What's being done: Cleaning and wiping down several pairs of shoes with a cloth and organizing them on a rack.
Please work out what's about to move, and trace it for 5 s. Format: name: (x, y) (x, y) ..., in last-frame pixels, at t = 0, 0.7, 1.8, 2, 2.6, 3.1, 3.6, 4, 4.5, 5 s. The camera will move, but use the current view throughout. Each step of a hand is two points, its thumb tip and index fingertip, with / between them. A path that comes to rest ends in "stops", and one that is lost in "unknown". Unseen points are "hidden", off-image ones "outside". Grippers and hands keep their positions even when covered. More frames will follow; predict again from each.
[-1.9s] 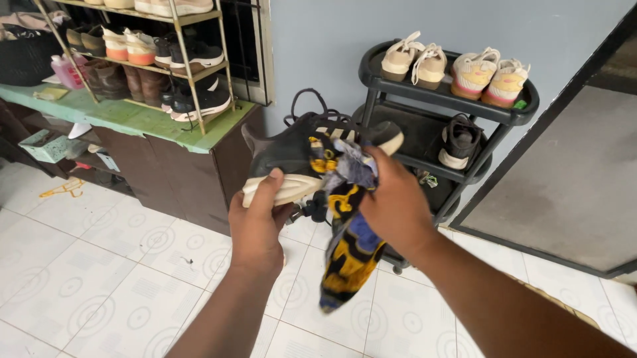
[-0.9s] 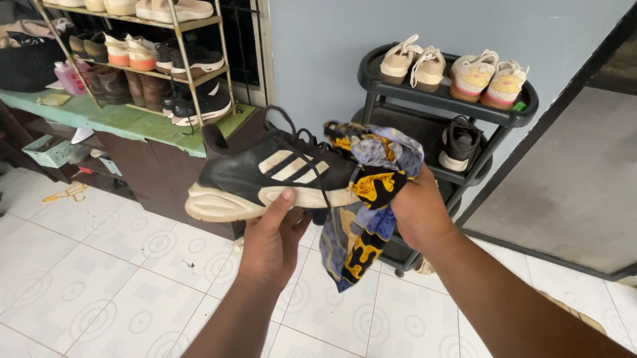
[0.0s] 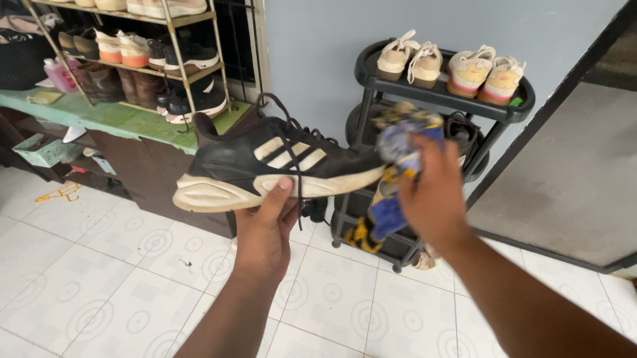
black sneaker with white stripes: (281, 166) (284, 150) (289, 157) (284, 158) (313, 172) (319, 158) (277, 137) (291, 186) (310, 171) (331, 203)
blue, yellow and black patterned cloth: (396, 174) (352, 166) (373, 201) (394, 161) (380, 166) (368, 168) (333, 169) (376, 239) (337, 221) (410, 146)
left hand: (284, 181)/(276, 171) (307, 179)/(304, 161) (258, 159)/(306, 149) (257, 156)/(307, 149) (270, 166)/(330, 159) (284, 160)/(313, 162) (288, 161)/(292, 159) (273, 186)/(284, 179) (298, 189)/(303, 181) (308, 210)/(323, 208)
right hand: (405, 183)/(409, 145) (360, 191)/(369, 143) (391, 153)/(380, 164) (401, 151)/(405, 126) (398, 141)/(383, 131) (358, 184)/(372, 140) (327, 224)/(342, 181) (379, 202)/(406, 159) (330, 233)/(349, 188) (407, 127)/(438, 102)

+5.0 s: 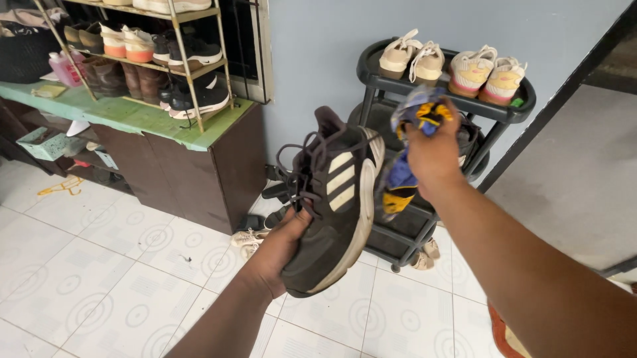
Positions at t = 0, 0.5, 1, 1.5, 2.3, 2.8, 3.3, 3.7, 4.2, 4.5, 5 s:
black sneaker with white stripes: (331, 199) (313, 198) (330, 198) (343, 196) (313, 175) (348, 214) (363, 204) (347, 191) (356, 129) (341, 140) (338, 161)
blue, yellow and black patterned cloth: (410, 144) (355, 212) (379, 184) (406, 169) (361, 246) (418, 235) (436, 188) (442, 161) (361, 192) (381, 185) (369, 189)
left hand: (309, 206)/(323, 204) (297, 185)/(319, 182) (314, 193)/(330, 188) (319, 191)/(335, 190) (312, 186)/(295, 178) (243, 164)/(276, 167) (296, 179)/(302, 171) (300, 179)/(316, 184) (315, 157)/(334, 152) (318, 157)/(311, 148) (320, 162)/(305, 156)
right hand: (408, 125)/(439, 101) (364, 219)/(365, 185) (392, 180)/(391, 142) (415, 169)/(412, 139) (355, 210)/(351, 202) (411, 214)/(400, 203) (423, 181)/(412, 162) (431, 143)/(451, 132) (350, 222)/(348, 191) (377, 185)/(409, 138) (381, 176)/(378, 160)

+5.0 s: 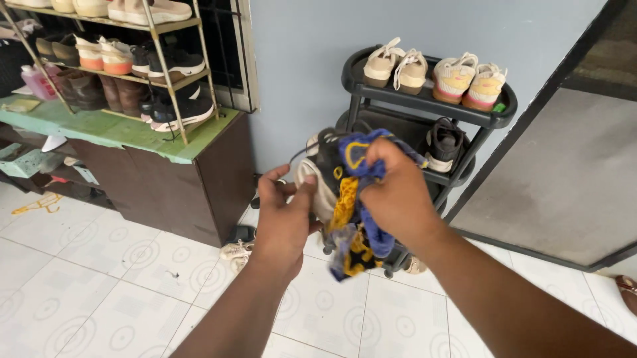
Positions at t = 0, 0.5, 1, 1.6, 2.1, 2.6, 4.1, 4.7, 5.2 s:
black sneaker with white stripes: (326, 171) (325, 189) (315, 154) (325, 158) (320, 172) (337, 182) (342, 256) (345, 224) (344, 234)
blue, yellow and black patterned cloth: (358, 199) (376, 196) (372, 200) (380, 197) (390, 182) (384, 197) (373, 179) (389, 200) (365, 181)
left hand: (308, 174)/(293, 167) (302, 180)/(336, 182) (329, 219)/(297, 161) (342, 214)/(308, 167) (337, 217)/(304, 173) (347, 245)/(323, 180) (351, 213)/(343, 186) (345, 194)/(334, 181) (358, 211)/(331, 170)
right hand: (370, 185)/(367, 170) (391, 165)/(393, 149) (342, 183)/(343, 160) (365, 181)/(364, 154) (411, 133)/(387, 134) (343, 183)/(355, 169) (374, 164)/(374, 134) (422, 156)/(404, 154) (350, 147)/(368, 123)

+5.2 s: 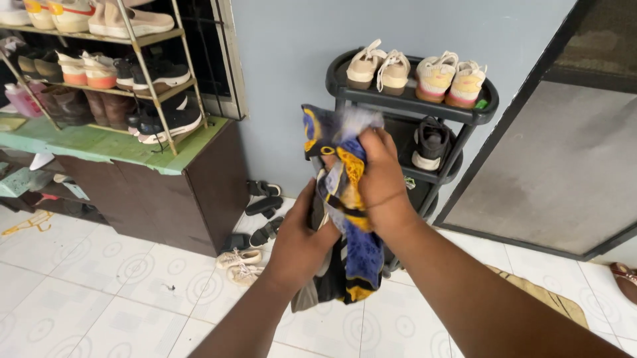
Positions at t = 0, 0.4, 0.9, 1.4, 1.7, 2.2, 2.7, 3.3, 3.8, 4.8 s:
black sneaker with white stripes: (328, 244) (336, 235) (296, 198) (261, 197) (266, 202) (320, 189) (334, 189) (300, 194) (304, 180) (298, 180)
blue, yellow and black patterned cloth: (346, 189) (377, 188) (404, 205) (443, 165) (446, 168) (362, 203) (382, 212) (333, 199) (350, 208) (340, 182)
left hand: (341, 219)/(313, 180) (342, 216)/(323, 186) (244, 151)/(319, 153) (204, 182)/(231, 175) (214, 200)/(247, 189) (272, 172)/(334, 197) (353, 224)/(313, 182) (322, 202)/(306, 186) (325, 210)/(302, 196) (287, 169)/(277, 175)
right hand: (330, 156)/(346, 131) (386, 117)/(359, 123) (428, 160)/(419, 165) (509, 140)/(497, 139) (451, 140)/(449, 138) (358, 159)/(357, 152) (377, 138)/(371, 140) (318, 175)/(330, 134) (338, 175)/(345, 130) (314, 207)/(325, 149)

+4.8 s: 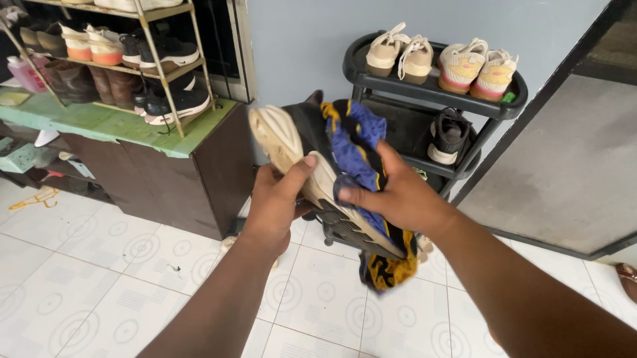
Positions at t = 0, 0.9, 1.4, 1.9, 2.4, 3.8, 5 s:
black sneaker with white stripes: (317, 169) (321, 179) (285, 136) (302, 149) (300, 136) (407, 157) (409, 129)
blue, yellow and black patterned cloth: (363, 174) (398, 193) (371, 181) (370, 234) (388, 248) (449, 225) (446, 203)
left hand: (307, 157)/(294, 162) (301, 171)/(293, 170) (270, 148)/(253, 144) (282, 161)/(261, 149) (280, 155)/(265, 138) (406, 195)/(368, 170) (415, 148)/(386, 141)
right hand: (335, 199)/(348, 137) (397, 135)/(394, 138) (360, 175)/(370, 153) (372, 188)/(367, 178) (415, 207)/(390, 206) (467, 177)/(467, 181) (431, 177)/(451, 152)

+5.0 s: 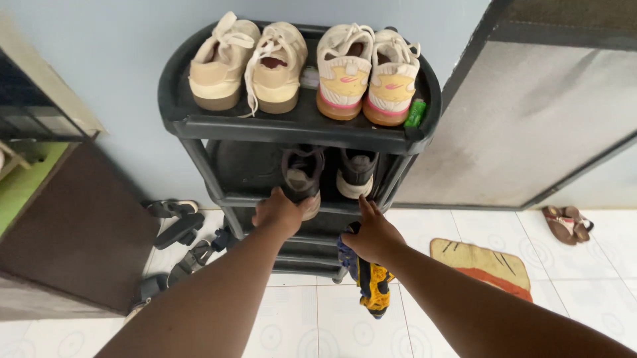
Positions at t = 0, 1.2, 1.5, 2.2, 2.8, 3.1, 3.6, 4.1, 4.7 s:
black sneaker with white stripes: (302, 177) (318, 168) (321, 168) (318, 159) (318, 159) (318, 159) hidden hidden hidden
blue, yellow and black patterned cloth: (366, 273) (352, 266) (352, 266) (343, 258) outside outside outside outside (189, 343)
left hand: (317, 199)/(279, 188) (327, 190)/(300, 160) (325, 193)/(305, 163) (305, 268)/(295, 234) outside outside outside (99, 356)/(114, 346) outside/(132, 351)
right hand: (343, 239)/(365, 194) (335, 236)/(353, 188) (335, 238)/(354, 188) (353, 242)/(360, 231) outside outside outside outside/(189, 329) (187, 347)/(186, 336)

